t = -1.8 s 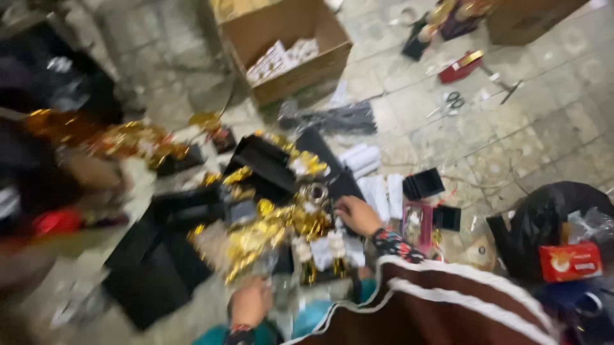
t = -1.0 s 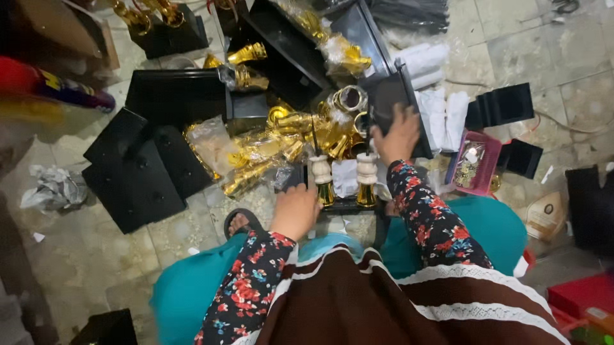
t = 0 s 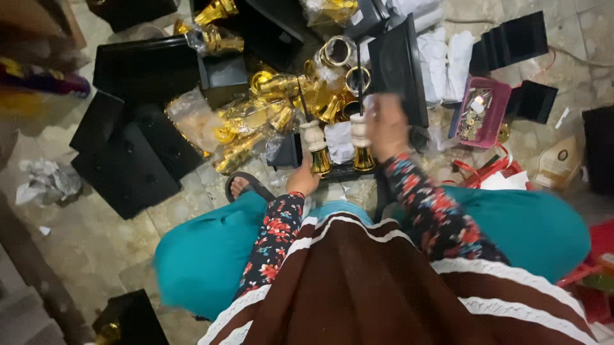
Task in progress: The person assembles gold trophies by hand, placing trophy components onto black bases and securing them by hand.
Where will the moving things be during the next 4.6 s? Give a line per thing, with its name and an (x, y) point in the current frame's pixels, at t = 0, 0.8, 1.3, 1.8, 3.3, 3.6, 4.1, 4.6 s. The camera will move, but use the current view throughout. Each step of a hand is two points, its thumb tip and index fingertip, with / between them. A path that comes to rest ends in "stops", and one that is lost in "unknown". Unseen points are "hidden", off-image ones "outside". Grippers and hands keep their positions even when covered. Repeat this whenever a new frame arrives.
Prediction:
black plate with two rods: (343, 172) (340, 177) (351, 166) (365, 152) (344, 25) (340, 33) (328, 26) (328, 47)
white ribbed trophy spacer: (361, 130) (354, 141) (358, 130) (363, 103) hidden hidden hidden hidden
white ribbed trophy spacer: (313, 135) (314, 139) (319, 133) (310, 107) hidden hidden hidden hidden
gold trophy cone: (363, 158) (357, 174) (363, 165) (373, 129) hidden hidden hidden hidden
gold trophy cone: (319, 161) (324, 166) (325, 163) (319, 143) (311, 77) stops
left hand: (321, 179)/(308, 158) (333, 158)/(320, 156) (336, 152)/(333, 158) (332, 148)/(318, 135) (313, 51)/(307, 33) (312, 32)/(306, 20) outside outside
right hand: (373, 111)/(374, 104) (340, 152)/(361, 137) (360, 116)/(359, 123) (378, 126)/(378, 103) (377, 34)/(373, 10) (375, 42)/(377, 36) (369, 30)/(373, 24) (362, 48)/(369, 41)

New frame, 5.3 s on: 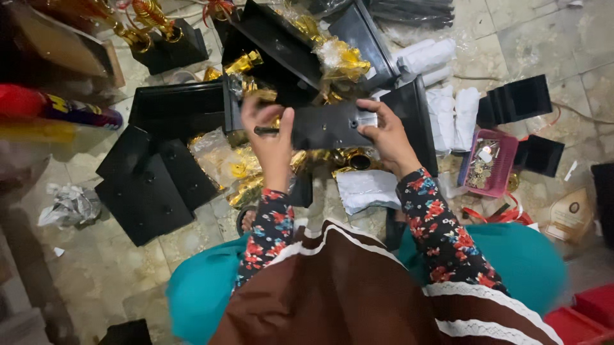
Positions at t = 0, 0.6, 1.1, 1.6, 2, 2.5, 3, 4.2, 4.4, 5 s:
black plate with two rods: (324, 127) (298, 137) (312, 142) (273, 124) (256, 127) (255, 135) hidden (214, 251) (191, 271) (225, 212)
white ribbed trophy spacer: hidden (338, 132) (331, 133) (323, 135) (312, 135) (333, 123) (352, 119) (357, 213) (404, 189) (375, 160)
gold trophy cone: hidden hidden hidden (296, 128) (281, 131) (294, 129) (293, 124) hidden hidden hidden
left hand: (293, 115)/(253, 108) (322, 164)/(321, 107) (326, 165)/(319, 114) (297, 139)/(269, 100) (280, 135)/(258, 97) (277, 143)/(254, 108) (298, 160)/(258, 84) (305, 249)/(291, 252) (278, 270)/(276, 273) (210, 169)/(217, 179)
right hand: (362, 132)/(362, 106) (337, 155)/(329, 116) (327, 150)/(327, 148) (329, 159)/(332, 122) (319, 146)/(314, 121) (342, 140)/(338, 112) (362, 140)/(359, 111) (359, 231)/(350, 194) (417, 194)/(407, 156) (383, 178)/(379, 143)

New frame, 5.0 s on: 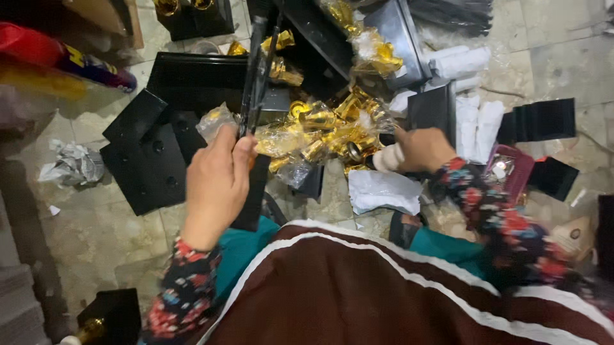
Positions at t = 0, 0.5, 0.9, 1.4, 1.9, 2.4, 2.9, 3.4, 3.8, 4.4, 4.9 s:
black plate with two rods: (251, 192) (272, 173) (289, 189) (303, 189) (286, 183) (282, 211) (297, 231) (308, 211) (309, 206) (314, 191) (319, 181)
white ribbed trophy spacer: (389, 158) (370, 127) (381, 129) stops
gold trophy cone: hidden (270, 156) (298, 148) (326, 141) (483, 106) (352, 190) (334, 221) (343, 179) (340, 176) (366, 196) (351, 177)
small black square trophy base: (307, 180) (307, 180) (307, 180) (307, 180) (307, 180) (307, 180) (307, 180) (307, 180) (307, 169) (374, 107) (374, 107)
left hand: (244, 144)/(246, 155) (247, 132)/(260, 129) (268, 134)/(271, 108) (324, 211)/(324, 166) (283, 168)/(280, 167) (279, 187)/(275, 168) (279, 216)/(277, 208) (293, 220)/(297, 219) (292, 214)/(297, 213) (292, 196)/(296, 197) (298, 192)/(300, 191)
right hand: (398, 176)/(397, 141) (358, 137)/(378, 113) (286, 177)/(291, 152) (307, 174)/(302, 131) (513, 99)/(473, 96) (349, 176)/(333, 141) (313, 227)/(313, 216) (338, 165)/(329, 164) (334, 165)/(323, 164) (350, 210)/(353, 177) (340, 186)/(343, 170)

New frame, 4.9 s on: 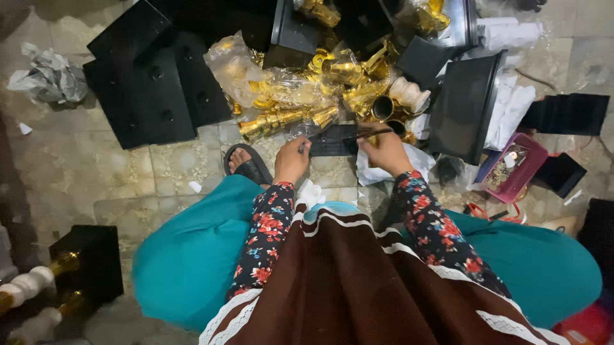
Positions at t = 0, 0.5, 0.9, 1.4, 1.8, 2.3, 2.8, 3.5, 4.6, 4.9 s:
gold trophy cone: (370, 140) (451, 119) (427, 156) (390, 166) (393, 161) (394, 155) (383, 154) (371, 149) (339, 151) (339, 151)
left hand: (309, 148)/(311, 149) (310, 145)/(313, 148) (312, 145)/(313, 147) (311, 145)/(311, 147) (311, 146)/(312, 147) (310, 145)/(312, 147) (336, 177)/(331, 175) (366, 161)/(364, 142) (307, 144)/(307, 139) (306, 144)/(306, 140)
right hand: (358, 148)/(362, 132) (465, 118)/(489, 94) (435, 172)/(454, 146) (392, 185)/(404, 166) (395, 178)/(409, 162) (396, 173)/(414, 157) (387, 168)/(406, 152) (372, 164)/(386, 144) (387, 115)/(397, 113) (376, 104)/(387, 89)

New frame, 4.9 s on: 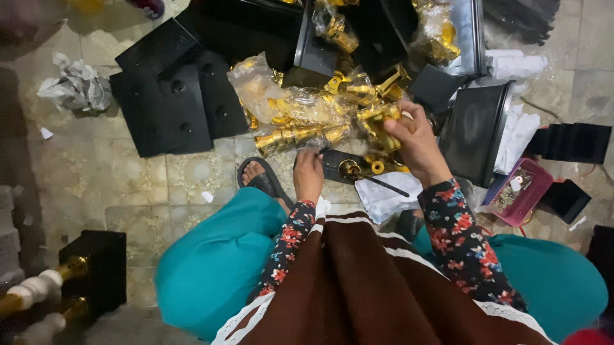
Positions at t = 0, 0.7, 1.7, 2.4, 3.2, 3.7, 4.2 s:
gold trophy cone: (350, 170) hidden (351, 171) (359, 160) stops
gold trophy cone: (386, 127) (316, 147) (320, 156) (325, 158) (322, 154) (321, 156) (320, 160)
left hand: (320, 161)/(319, 158) (322, 161)/(320, 161) (322, 179)/(286, 147) (325, 158)/(319, 155) (313, 152)/(310, 155) (323, 163)/(314, 155) (359, 212)/(346, 206)
right hand: (391, 128)/(401, 114) (320, 165)/(318, 141) (361, 178)/(363, 169) (369, 169)/(369, 166) (368, 165)/(367, 162) (415, 153)/(425, 137) (406, 149)/(424, 138)

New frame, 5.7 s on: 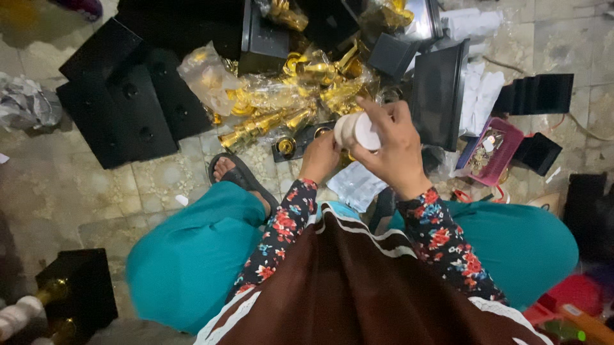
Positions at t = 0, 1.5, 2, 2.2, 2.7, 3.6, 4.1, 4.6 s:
white ribbed trophy spacer: (358, 131) (344, 151) (340, 144) (339, 148) (339, 148) (341, 142) (326, 158) (334, 161)
left hand: (338, 147)/(341, 140) (340, 138)/(343, 133) (337, 130)/(341, 126) (335, 135)/(339, 129) (338, 134)/(340, 129) (339, 130)/(341, 127) (333, 179)/(319, 138) (334, 169)/(326, 145)
right hand: (351, 144)/(361, 104) (331, 165)/(341, 137) (329, 157)/(337, 130) (329, 162)/(335, 134) (334, 164)/(337, 135) (328, 159)/(336, 132) (317, 177)/(325, 150) (328, 180)/(336, 156)

